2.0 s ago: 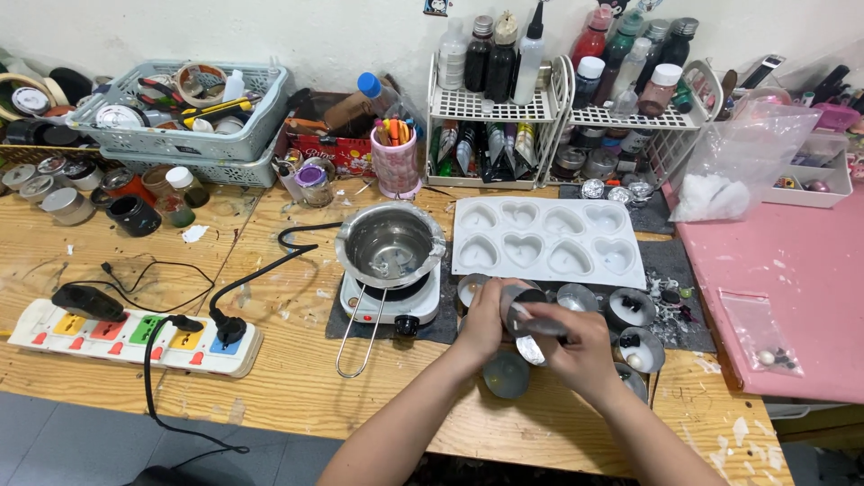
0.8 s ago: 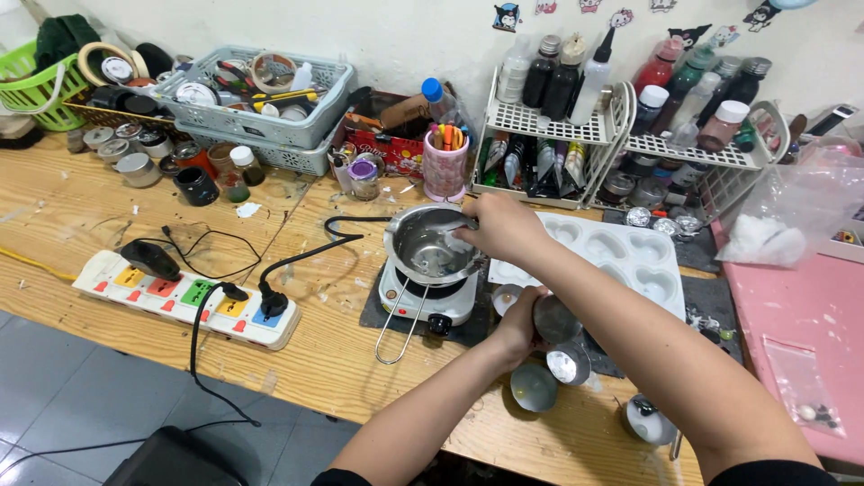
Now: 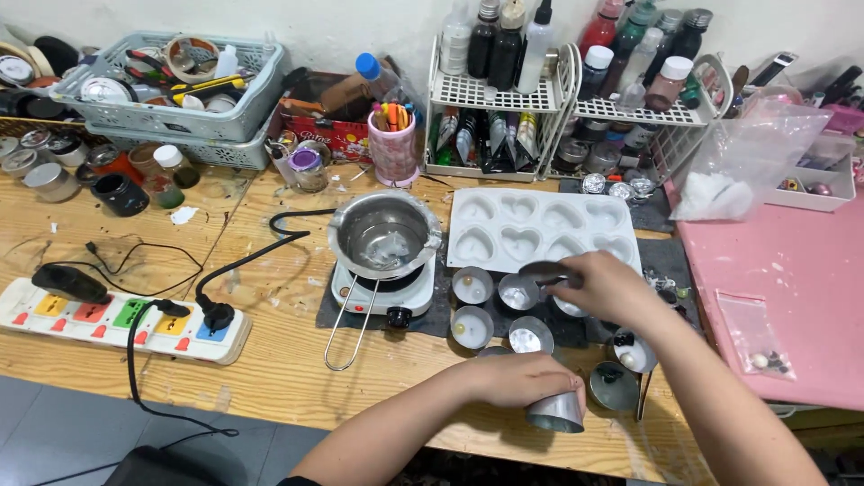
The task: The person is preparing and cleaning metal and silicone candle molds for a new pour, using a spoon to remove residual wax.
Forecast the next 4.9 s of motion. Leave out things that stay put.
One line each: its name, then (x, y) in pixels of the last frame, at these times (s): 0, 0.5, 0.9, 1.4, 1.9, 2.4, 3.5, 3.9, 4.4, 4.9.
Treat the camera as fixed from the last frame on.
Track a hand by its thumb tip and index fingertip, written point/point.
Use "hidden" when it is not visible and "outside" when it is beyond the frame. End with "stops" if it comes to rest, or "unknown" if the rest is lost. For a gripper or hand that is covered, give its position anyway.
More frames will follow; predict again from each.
metal spoon: (551, 274) (507, 287) (522, 266) (586, 245) (657, 256) (634, 272) (545, 302) (540, 296) (536, 285) (444, 209)
round metal candle mold: (556, 409) (557, 410) (559, 406) (559, 379) (521, 279) (531, 296) hidden hidden hidden (533, 303)
round metal candle mold: (518, 292) (518, 292) (523, 292) (546, 254) (594, 257) (579, 280) (530, 298) (533, 295) (529, 285) (515, 280)
left hand: (579, 385)/(579, 417) (579, 386)/(580, 416) (581, 383)/(582, 409) (572, 354)/(580, 387) (512, 275)/(520, 263) (542, 273)/(535, 254) (520, 277)/(525, 274) (519, 262)/(531, 279) (504, 262)/(530, 263) (482, 256)/(510, 267)
right hand: (551, 293)/(555, 278) (528, 303)/(531, 289) (531, 286)/(526, 276) (570, 262)/(572, 247) (617, 257)/(623, 259) (600, 276)/(605, 274) (579, 312)/(566, 284) (562, 310)/(552, 299) (529, 294)/(538, 320) (436, 224)/(461, 226)

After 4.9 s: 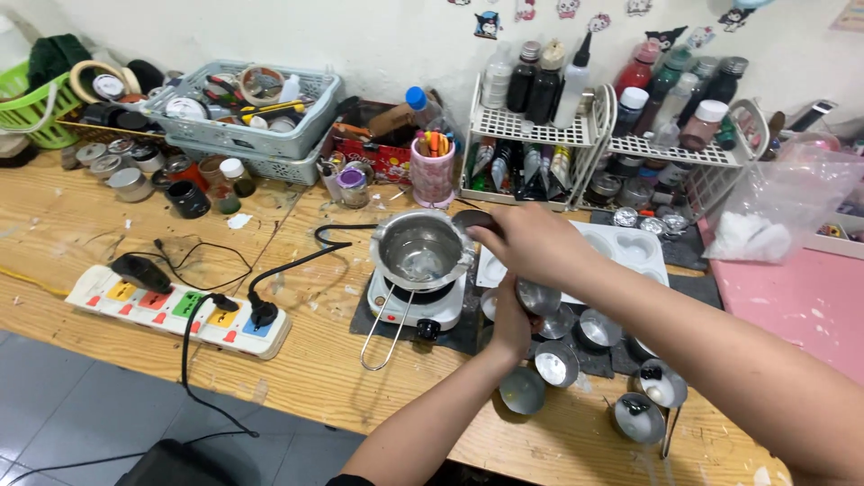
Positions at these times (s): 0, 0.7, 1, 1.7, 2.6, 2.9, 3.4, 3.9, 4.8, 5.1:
metal spoon: (477, 221) (442, 224) (444, 223) (642, 294) (663, 314) (642, 317) (637, 311) (704, 312) (664, 288) (660, 337)
round metal candle mold: (539, 296) (543, 303) (542, 303) (593, 319) (622, 372) stops
metal mold with wax and black beads: hidden hidden hidden hidden hidden hidden hidden (670, 336) (620, 313) (614, 306)
left hand: (508, 271)/(534, 283) (519, 272)/(542, 282) (517, 273)/(538, 281) (569, 292)/(602, 297) (540, 328)/(561, 318) (547, 329)/(558, 326) (551, 338)/(560, 334) (577, 316)/(576, 308) (625, 347)/(618, 288) (621, 339)/(613, 281)
right hand: (469, 234)/(491, 238) (432, 243)/(477, 232) (429, 240)/(483, 233) (618, 314)/(615, 294) (653, 329)/(659, 321) (636, 331)/(644, 326) (637, 324)/(642, 322) (691, 330)/(712, 331) (656, 313)/(651, 304) (646, 317)/(670, 287)

